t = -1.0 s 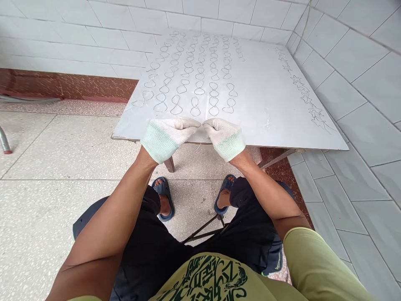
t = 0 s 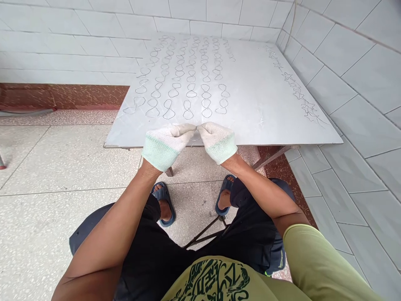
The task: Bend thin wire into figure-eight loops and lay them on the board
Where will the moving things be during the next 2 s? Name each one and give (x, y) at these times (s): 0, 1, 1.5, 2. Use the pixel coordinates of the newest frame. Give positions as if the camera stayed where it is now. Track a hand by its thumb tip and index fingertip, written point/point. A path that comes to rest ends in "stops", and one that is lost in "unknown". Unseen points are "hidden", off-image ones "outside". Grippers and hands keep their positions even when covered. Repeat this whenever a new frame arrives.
left hand: (194, 133)/(199, 131) (194, 129)/(199, 130) (185, 116)/(187, 123) (192, 130)/(188, 134)
right hand: (196, 125)/(198, 139) (194, 124)/(194, 135) (195, 121)/(195, 131) (193, 123)/(188, 134)

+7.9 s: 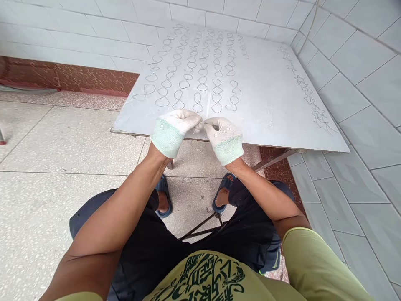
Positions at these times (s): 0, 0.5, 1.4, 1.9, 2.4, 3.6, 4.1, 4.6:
thin metal wire piece: (203, 123) (202, 127) (200, 125) (203, 134) (200, 126) stops
right hand: (203, 122)/(199, 128) (204, 134)/(196, 138) (204, 125)/(198, 130) (207, 137)/(203, 146) (212, 127)/(203, 125) (200, 131)/(207, 136) (202, 130)/(205, 115) (209, 132)/(210, 136)

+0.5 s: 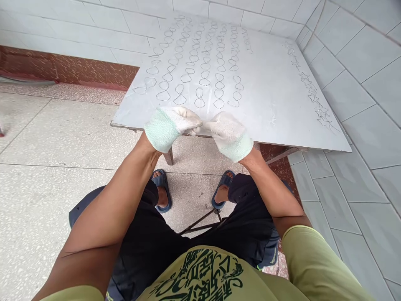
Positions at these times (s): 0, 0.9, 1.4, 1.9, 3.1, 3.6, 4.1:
right hand: (205, 129)/(197, 134) (205, 121)/(199, 125) (209, 133)/(204, 142) (214, 123)/(204, 121) (202, 126)/(208, 132) (203, 125)/(206, 110) (210, 127)/(211, 132)

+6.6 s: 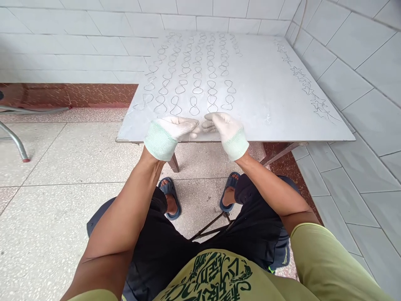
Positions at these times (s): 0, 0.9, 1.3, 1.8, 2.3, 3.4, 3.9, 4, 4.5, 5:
left hand: (200, 123)/(194, 133) (204, 123)/(196, 131) (205, 122)/(201, 133) (206, 126)/(200, 137) (198, 109)/(198, 128) (207, 124)/(200, 131) unknown
right hand: (204, 112)/(202, 120) (200, 126)/(201, 133) (192, 124)/(202, 135) (193, 124)/(202, 136) (198, 124)/(207, 134) (206, 121)/(206, 129) (206, 121)/(206, 130) (206, 122)/(205, 131) (205, 117)/(205, 127) (205, 126)/(206, 134)

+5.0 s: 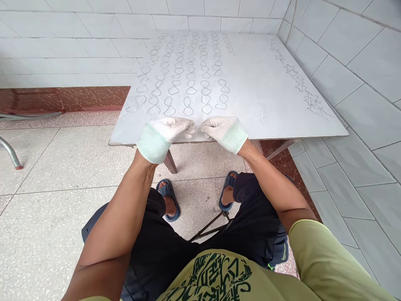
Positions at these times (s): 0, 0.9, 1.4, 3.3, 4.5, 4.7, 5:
thin metal wire piece: (195, 127) (191, 125) (189, 128) (187, 145) (192, 134) (194, 133) (196, 131)
right hand: (199, 126)/(200, 134) (208, 114)/(210, 122) (189, 133)/(187, 140) (191, 141)/(195, 154) (189, 138)/(198, 146) (191, 138)/(198, 147) (193, 137)/(196, 146)

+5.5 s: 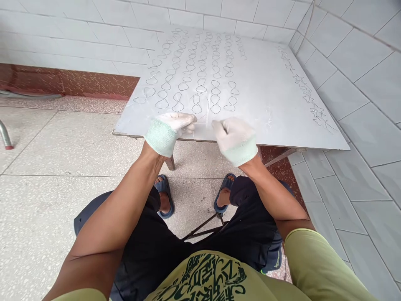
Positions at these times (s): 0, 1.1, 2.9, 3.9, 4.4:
thin metal wire piece: (202, 123) (203, 126) (200, 120) (199, 117) (191, 116)
left hand: (201, 116)/(191, 122) (198, 124)/(198, 128) (194, 124)/(190, 124) (201, 124)/(196, 127) (192, 117)/(182, 119)
right hand: (210, 121)/(214, 139) (206, 129)/(207, 135) (209, 120)/(210, 131) (200, 113)/(201, 131) (193, 112)/(192, 128)

